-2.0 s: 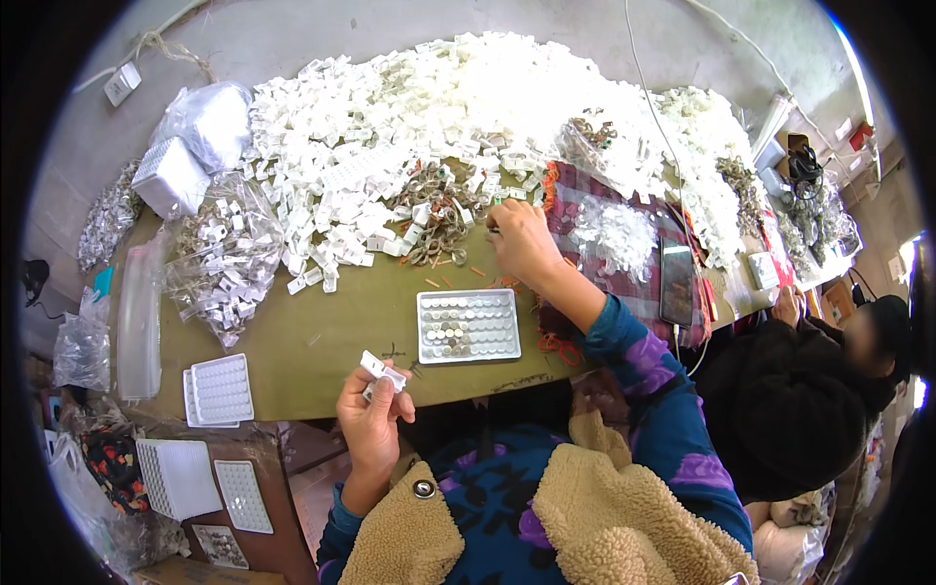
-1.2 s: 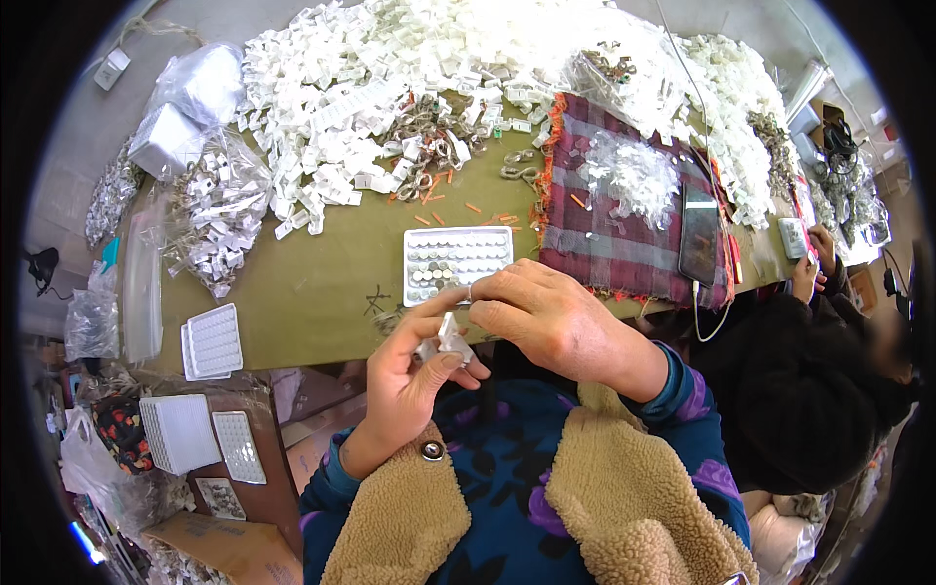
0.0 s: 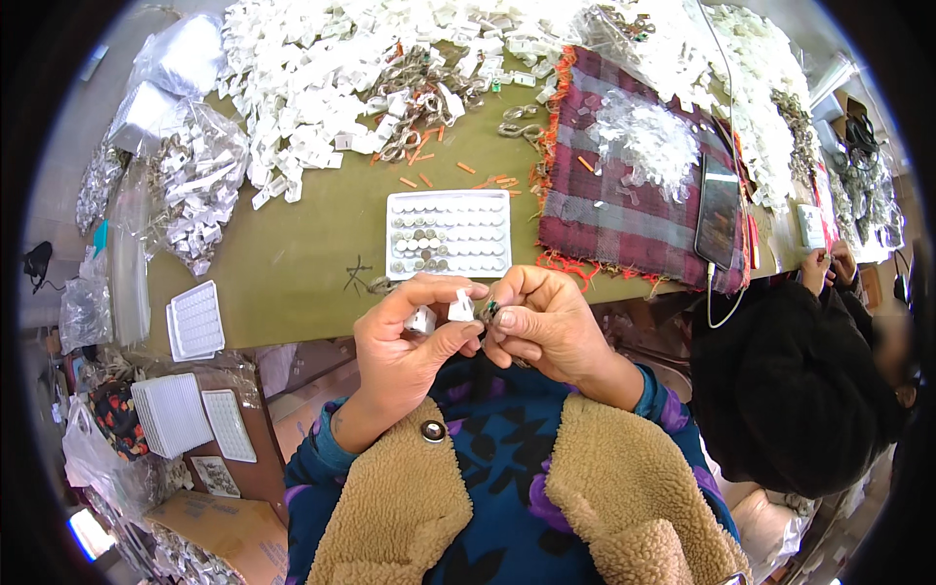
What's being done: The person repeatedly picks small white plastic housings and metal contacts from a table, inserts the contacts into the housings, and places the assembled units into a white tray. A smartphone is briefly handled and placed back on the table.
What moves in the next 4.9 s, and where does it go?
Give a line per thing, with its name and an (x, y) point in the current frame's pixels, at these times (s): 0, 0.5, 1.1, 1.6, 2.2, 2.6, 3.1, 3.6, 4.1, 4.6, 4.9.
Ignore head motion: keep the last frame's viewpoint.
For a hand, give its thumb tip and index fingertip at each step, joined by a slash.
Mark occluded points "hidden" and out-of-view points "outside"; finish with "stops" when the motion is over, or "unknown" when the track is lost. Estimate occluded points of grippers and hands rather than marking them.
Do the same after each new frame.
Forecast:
white hinged plastic housing: (462, 307) (441, 307) (449, 299) (427, 308) (433, 328) (458, 304) (430, 308) (423, 302) (413, 288) (424, 296) (421, 303)
white hinged plastic housing: (420, 322) (405, 318) (414, 322) (394, 326) (398, 346) (414, 333) (386, 331) (379, 324) (376, 317) (389, 337) (384, 339)
metal clasp with small green circuit board: (490, 313) (488, 321) (463, 319) (463, 317) (461, 328) (462, 335) (451, 334) (440, 332) (430, 331) (439, 333) (440, 340)
left hand: (469, 323)/(461, 295) (457, 324)/(448, 299) (444, 313)/(453, 297) (447, 321)/(435, 301) (450, 336)/(443, 311) (451, 319)/(462, 307) (416, 326)/(431, 305) (409, 319)/(420, 299) (399, 306)/(412, 287) (411, 323)/(426, 301) (403, 325)/(419, 303)
right hand: (503, 308)/(500, 307) (504, 310)/(496, 316) (472, 340)/(471, 314) (481, 334)/(480, 316) (474, 332)/(476, 329) (473, 327)/(482, 315) (480, 254)/(478, 243) (469, 220)/(474, 210) (464, 220)/(455, 209) (439, 325)/(430, 311) (443, 321)/(422, 307)

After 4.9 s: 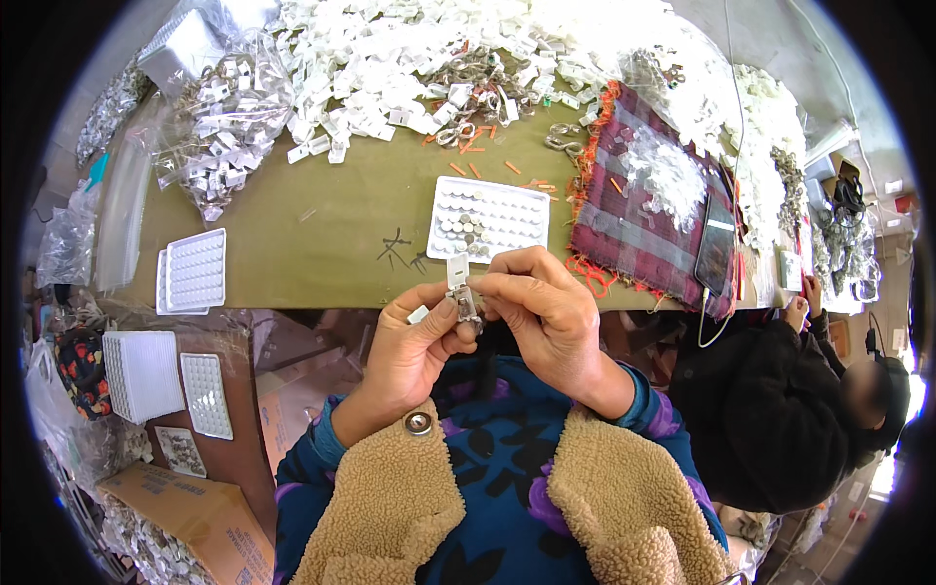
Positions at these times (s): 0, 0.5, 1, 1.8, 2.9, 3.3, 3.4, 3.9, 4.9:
white hinged plastic housing: (461, 284) (438, 272) (438, 268) (453, 280) (507, 317) (546, 323) (554, 326) (537, 320) hidden
white hinged plastic housing: (417, 314) (402, 297) (404, 287) (412, 317) (478, 310) (524, 308) (532, 309) (505, 307) (455, 330)
metal clasp with small green circuit board: (474, 322) (469, 313) (468, 307) hidden hidden (564, 344) (570, 344) hidden hidden
left hand: (440, 303)/(457, 284) (438, 283)/(450, 273) (441, 277)/(451, 269) (445, 306)/(455, 294) (489, 300)/(497, 311) (535, 303)/(541, 306) (545, 307)/(550, 311) (525, 303)/(541, 302) (491, 324)/(498, 314)
right hand: (486, 302)/(473, 283) (513, 253)/(507, 237) (501, 253)/(490, 235) (464, 325)/(460, 300) (519, 333)/(537, 319) (636, 268)/(645, 259) (645, 249)/(650, 244) (614, 223)/(620, 221) (521, 351)/(495, 303)

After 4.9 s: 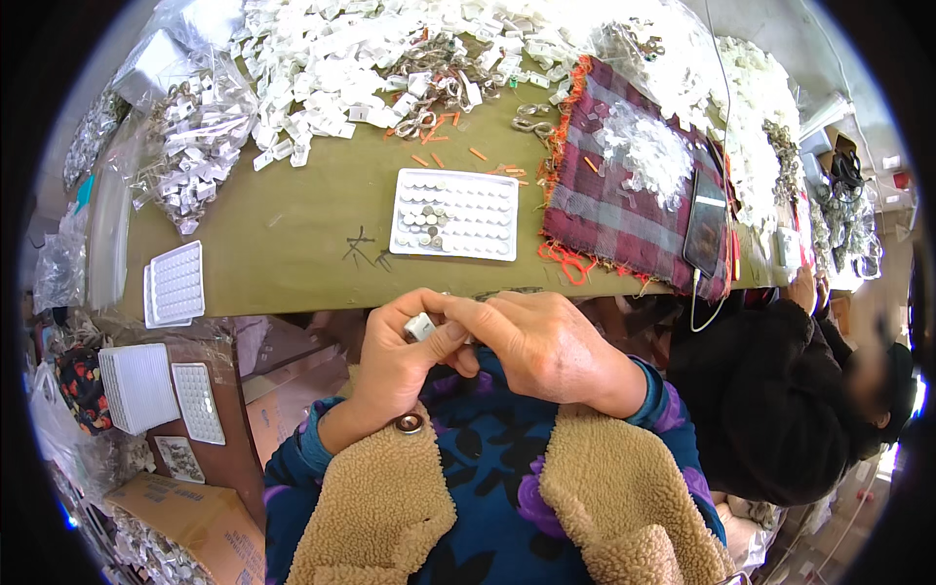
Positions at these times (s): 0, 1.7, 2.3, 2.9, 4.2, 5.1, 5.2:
white hinged plastic housing: (420, 328) (375, 274) (356, 250) (358, 246) (396, 269) stops
white plastic housing: hidden (357, 288) (329, 287) (332, 277) (366, 298) stops
metal clasp with small green circuit board: hidden hidden (465, 101) (448, 100) (427, 287) (418, 282) (417, 285)
left hand: (456, 320)/(465, 308) (387, 270)/(393, 262) (354, 269)/(370, 250) (348, 266)/(361, 243) (384, 286)/(402, 266) (385, 286)/(401, 275) (387, 286)/(403, 277)
right hand: (491, 346)/(454, 299) (427, 251)/(427, 237) (474, 96)/(468, 81) (464, 104)/(460, 94) (431, 297)/(431, 276) (426, 280)/(426, 281) (424, 284)/(426, 283)

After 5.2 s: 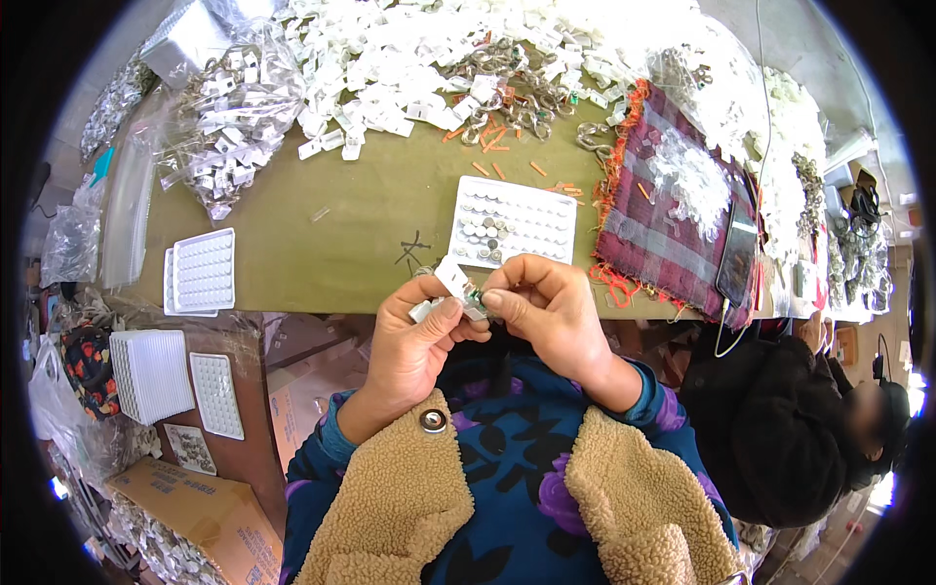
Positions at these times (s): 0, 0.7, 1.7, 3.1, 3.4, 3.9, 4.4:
white hinged plastic housing: (459, 285) (449, 284) (438, 300) (479, 295) (470, 297) (464, 288) (462, 277)
white plastic housing: (421, 310) (423, 310) (411, 319) (438, 330) (428, 321) (425, 309) (421, 303)
metal clasp with small green circuit board: (477, 298) (470, 290) (474, 314) hidden (483, 331) (489, 321) (486, 317)
left hand: (446, 297)/(461, 289) (461, 302)/(460, 284) (454, 304)/(448, 297) (475, 323)/(478, 304) (464, 317)/(470, 303) (460, 302)/(469, 287) (453, 293)/(464, 280)
right hand: (485, 299)/(486, 297) (477, 317)/(481, 303) (493, 329)/(490, 312) (485, 317)/(496, 310) (533, 269)/(536, 259) (506, 273)/(514, 259) (516, 279)/(505, 256)

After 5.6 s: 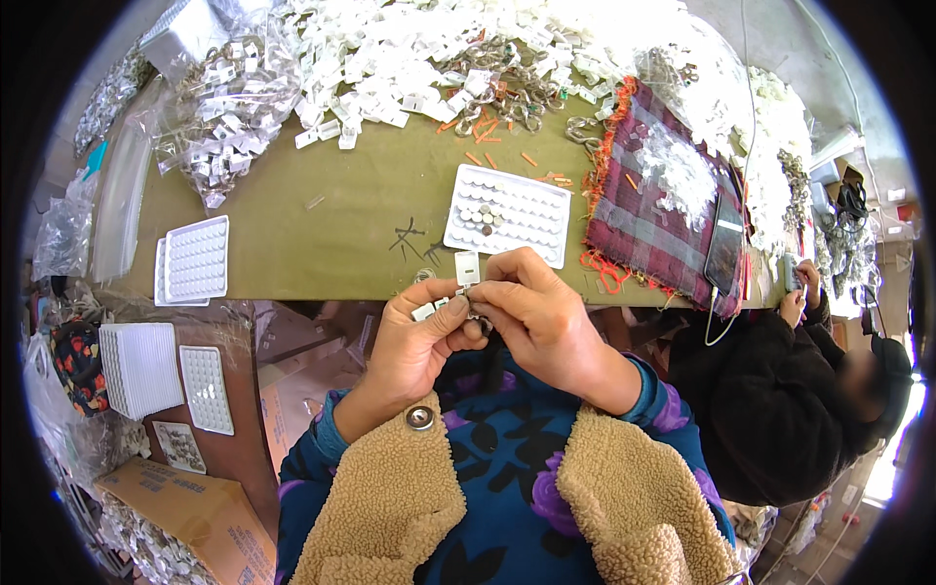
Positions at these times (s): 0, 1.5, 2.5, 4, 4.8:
white hinged plastic housing: (468, 275) (448, 291) (462, 273) (493, 308) (579, 311)
white plastic housing: (427, 310) (411, 310) (422, 311) (449, 308) (534, 300)
metal clasp with small green circuit board: (480, 323) (478, 332) (477, 324) hidden (577, 334)
left hand: (451, 299)/(464, 283) (445, 302)/(460, 293) (453, 293)/(458, 293) (458, 290)/(482, 296) (549, 301)/(551, 298)
right hand: (485, 307)/(475, 290) (513, 238)/(501, 219) (482, 308)/(475, 294) (496, 327)/(507, 311) (651, 226)/(652, 223)

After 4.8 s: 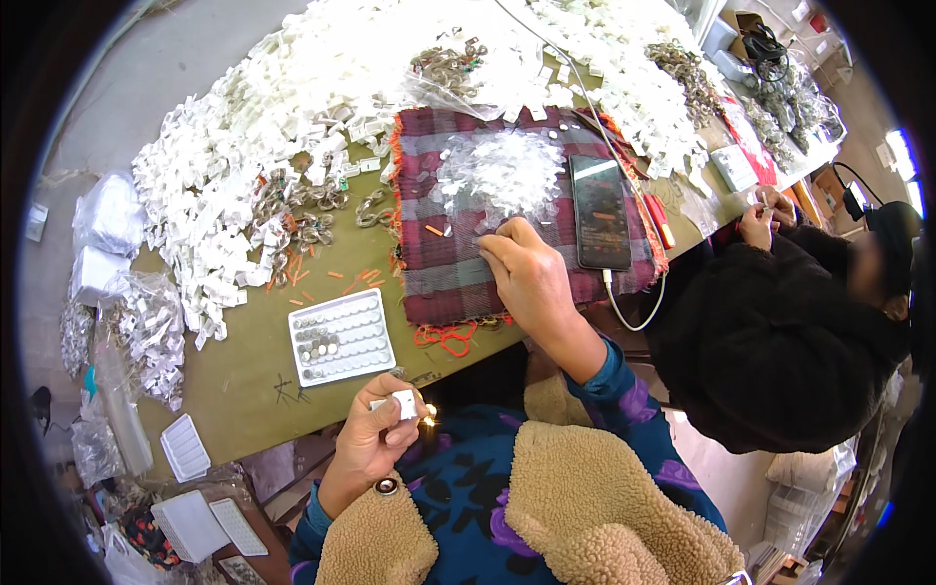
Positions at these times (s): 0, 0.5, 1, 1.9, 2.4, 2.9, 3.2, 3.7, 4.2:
white hinged plastic housing: (405, 405) (369, 403) (323, 443) (332, 424) (303, 327) (289, 252) stops
white plastic housing: (377, 404) (348, 412) (322, 437) (332, 428) (299, 437) (315, 436) (289, 431) (287, 415) (310, 412)
metal clasp with small green circuit board: (429, 417) hidden hidden hidden hidden (307, 277) stops
left hand: (388, 400)/(401, 390) (356, 397)/(380, 378) (335, 421)/(350, 410) (353, 412)/(363, 399) (292, 417)/(306, 410) (309, 416)/(319, 411) (297, 416)/(302, 414) (300, 393)/(297, 388) (327, 389)/(321, 386)
right hand: (490, 253)/(489, 249) (433, 301)/(431, 293) (378, 433)/(316, 421) (365, 414)/(360, 413) (309, 277)/(303, 271) (332, 263)/(327, 259) (438, 292)/(443, 268) (612, 217)/(657, 160) (373, 264)/(362, 248)

